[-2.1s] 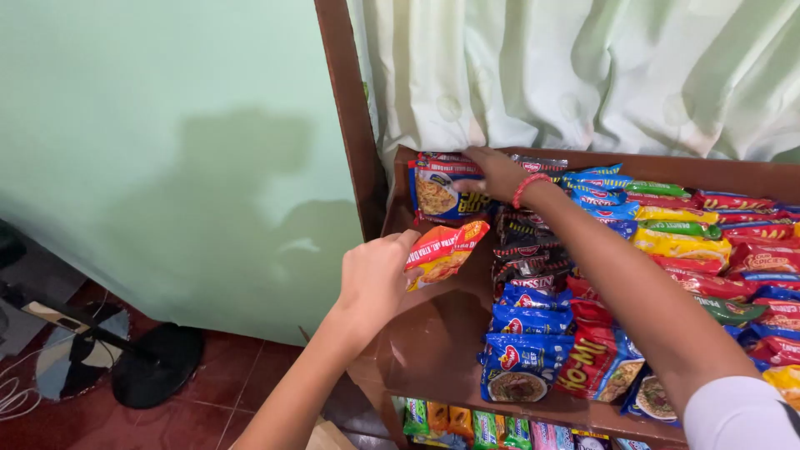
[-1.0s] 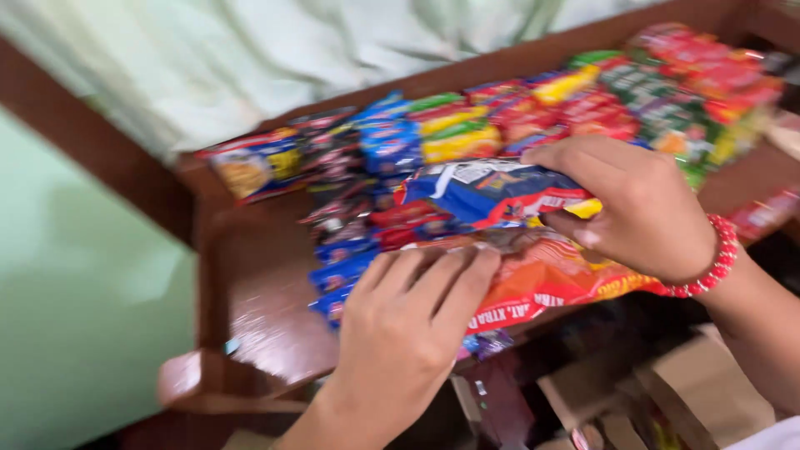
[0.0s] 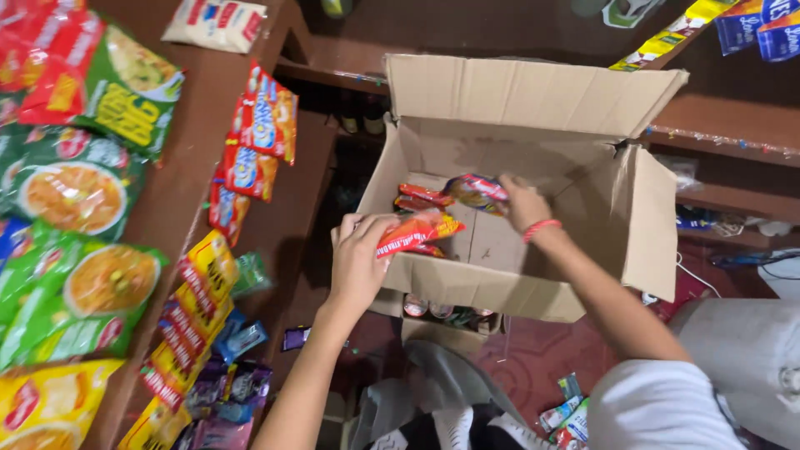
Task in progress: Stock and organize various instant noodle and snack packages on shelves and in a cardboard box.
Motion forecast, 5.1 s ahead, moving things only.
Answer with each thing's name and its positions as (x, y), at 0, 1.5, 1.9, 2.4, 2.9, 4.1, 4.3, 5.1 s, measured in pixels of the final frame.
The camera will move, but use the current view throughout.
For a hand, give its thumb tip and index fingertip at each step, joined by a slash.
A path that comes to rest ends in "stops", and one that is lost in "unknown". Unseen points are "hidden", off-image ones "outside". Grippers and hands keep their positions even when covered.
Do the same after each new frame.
orange instant noodle packet: (415, 233) (428, 157) (426, 164) (420, 166) (418, 176) (430, 169) stops
blue Xtra Big noodle packet: (479, 194) (415, 150) (415, 150) (415, 150) (415, 150) hidden hidden hidden
left hand: (391, 254)/(396, 223) (417, 203)/(418, 180) (413, 200)/(412, 186) (417, 193)/(416, 178) (413, 190)/(413, 176) (382, 253)/(386, 241) (337, 306)/(341, 295) outside
right hand: (497, 204)/(500, 183) (447, 178)/(443, 165) (442, 173)/(434, 160) (436, 174)/(427, 162) (431, 187)/(423, 180) (424, 185)/(410, 167) (362, 207)/(337, 195) outside

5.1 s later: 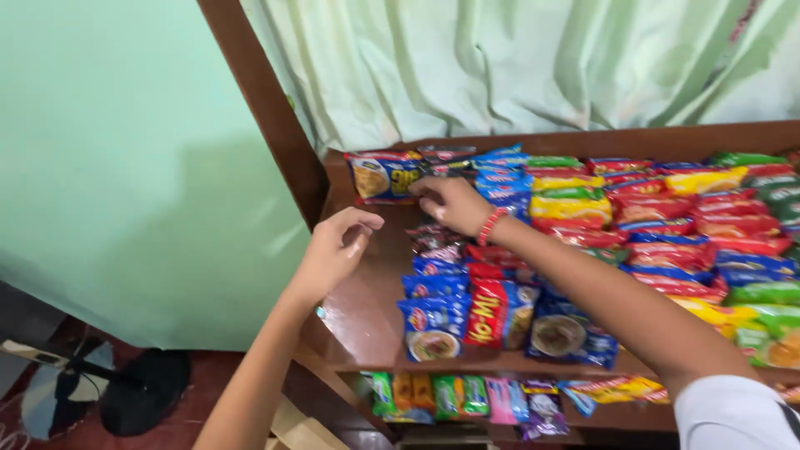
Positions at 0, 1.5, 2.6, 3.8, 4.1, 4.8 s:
blue Xtra Big noodle packet: (386, 176) (614, 286) outside outside outside outside
left hand: (365, 236)/(377, 222) (573, 302)/(576, 244) outside outside outside outside
right hand: (422, 203)/(412, 189) (649, 311)/(661, 252) outside outside outside outside

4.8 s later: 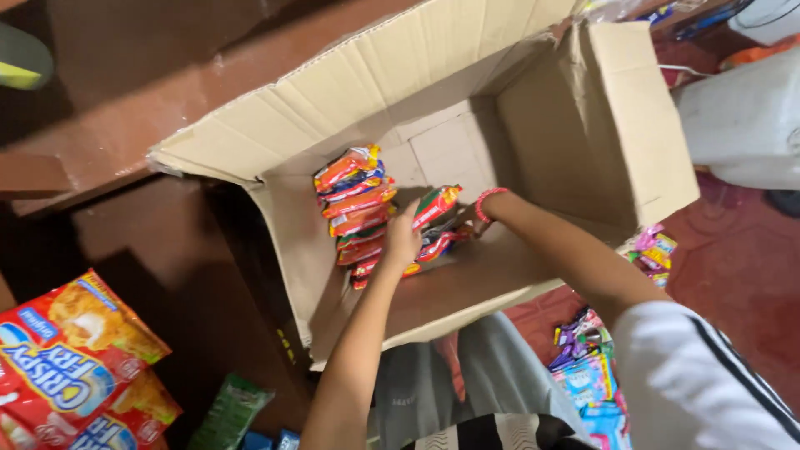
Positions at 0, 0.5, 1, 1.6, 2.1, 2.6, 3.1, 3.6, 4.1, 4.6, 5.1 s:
green Xtra Big noodle packet: (434, 209) (429, 234) (437, 244) stops
green Xtra Big noodle packet: outside outside outside outside outside outside outside outside (453, 258) (442, 229) (427, 229)
green Xtra Big noodle packet: hidden hidden hidden hidden outside outside outside outside (346, 306) (404, 223) (397, 214)
left hand: (416, 227)/(419, 198) (427, 271)/(421, 241) (411, 274)/(416, 253) outside outside outside outside outside (315, 317)/(316, 283) (386, 254)/(371, 215) (386, 247)/(369, 220)
right hand: (482, 242)/(458, 233) (464, 245)/(447, 230) (457, 237)/(434, 220) outside outside outside outside outside (506, 288)/(484, 272) (454, 217)/(440, 203) (431, 218)/(418, 213)

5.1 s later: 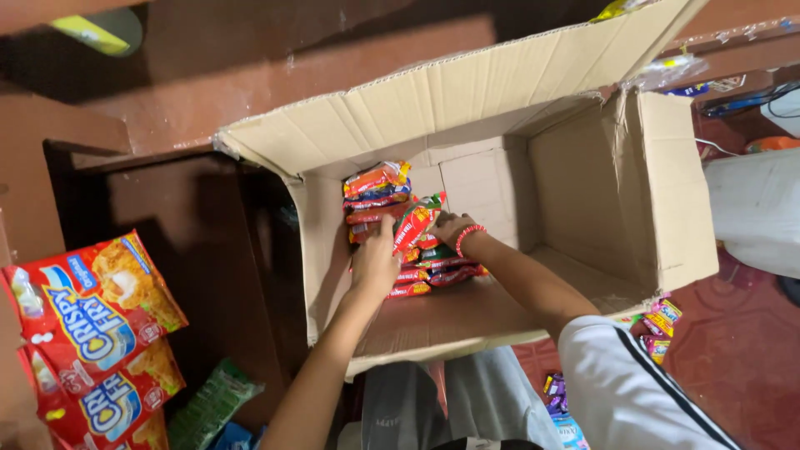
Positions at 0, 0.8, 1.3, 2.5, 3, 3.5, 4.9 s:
green Xtra Big noodle packet: (418, 222) (439, 220) (436, 220) hidden hidden hidden hidden
left hand: (400, 253)/(389, 223) (427, 225)/(434, 209) (414, 239)/(423, 215) outside outside outside outside
right hand: (444, 235)/(431, 228) (468, 272)/(466, 268) (459, 228)/(452, 206) outside outside outside outside

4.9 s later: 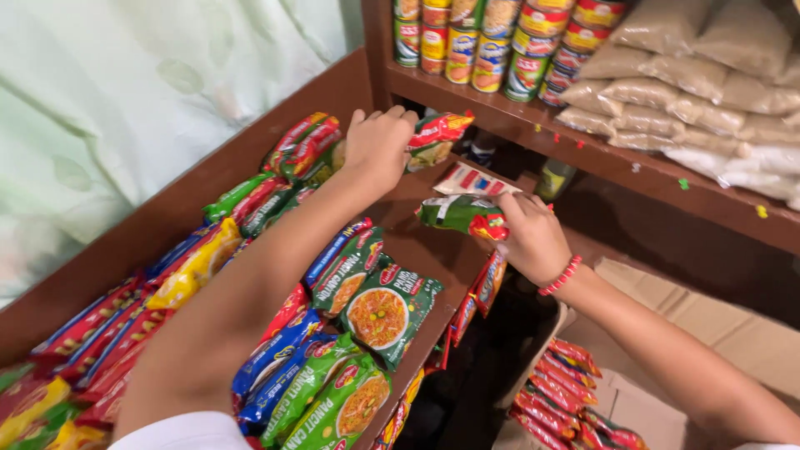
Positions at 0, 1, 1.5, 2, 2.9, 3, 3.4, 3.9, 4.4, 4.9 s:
green Xtra Big noodle packet: (465, 215) outside (624, 431) (627, 441) stops
green Xtra Big noodle packet: (431, 139) (678, 408) (611, 390) (638, 401) (637, 421) (634, 415) (638, 427) stops
green Xtra Big noodle packet: (319, 153) (319, 153) (319, 153) (319, 153) (319, 153) (319, 153) (319, 153) (319, 153) (319, 153) (325, 179)
left hand: (402, 151)/(409, 130) (646, 408)/(663, 382) (588, 392)/(596, 370) (613, 402)/(625, 384) (616, 417)/(631, 404) (612, 423)/(626, 412) (590, 436)/(589, 433) (562, 353)/(559, 345) (365, 254)/(373, 240) (268, 232)/(279, 219)
right hand: (484, 235)/(496, 201) outside (622, 425)/(611, 408) (635, 429)/(642, 414) (645, 445)/(635, 417) (647, 445)/(639, 416) (651, 433)/(646, 415) (603, 328)/(582, 305) (389, 250)/(368, 231) (345, 202)/(304, 171)

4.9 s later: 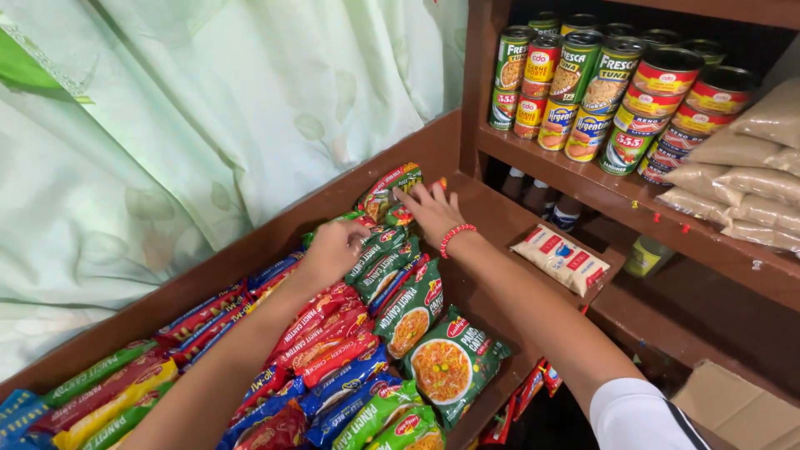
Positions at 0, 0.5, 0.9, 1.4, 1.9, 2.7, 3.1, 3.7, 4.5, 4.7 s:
green Xtra Big noodle packet: (410, 206) (461, 235) (505, 245) (684, 329) outside outside outside outside outside outside
green Xtra Big noodle packet: (389, 188) (412, 195) (430, 202) (631, 258) outside outside outside outside outside outside
left hand: (358, 245)/(369, 236) (405, 211)/(392, 181) (411, 211)/(410, 193) (570, 249)/(600, 230) outside outside outside outside outside outside
right hand: (429, 228)/(396, 196) (488, 249)/(484, 226) (528, 267)/(538, 244) (698, 346)/(746, 339) outside outside outside outside outside outside

